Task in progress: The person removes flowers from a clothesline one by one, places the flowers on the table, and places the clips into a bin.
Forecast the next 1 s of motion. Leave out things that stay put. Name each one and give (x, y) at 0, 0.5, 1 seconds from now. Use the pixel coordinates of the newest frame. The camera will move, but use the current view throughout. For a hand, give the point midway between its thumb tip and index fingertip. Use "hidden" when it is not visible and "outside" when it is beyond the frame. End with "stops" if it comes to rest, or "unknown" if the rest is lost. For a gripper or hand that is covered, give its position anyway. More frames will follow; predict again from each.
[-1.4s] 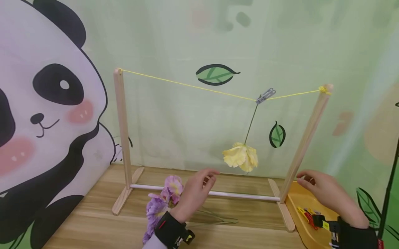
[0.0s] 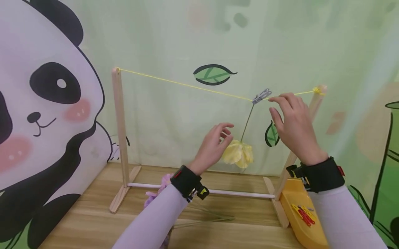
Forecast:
left hand: (228, 130) (234, 126) (240, 122)
right hand: (262, 106) (254, 98) (255, 96)

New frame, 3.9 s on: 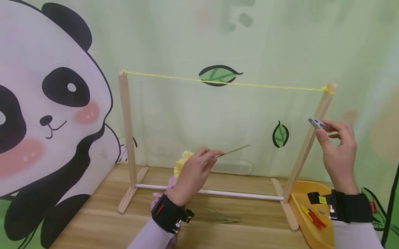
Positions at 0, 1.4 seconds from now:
yellow flower: (186, 163) (165, 179)
gray clothespin: (319, 124) (332, 162)
left hand: (217, 154) (200, 178)
right hand: (309, 125) (322, 159)

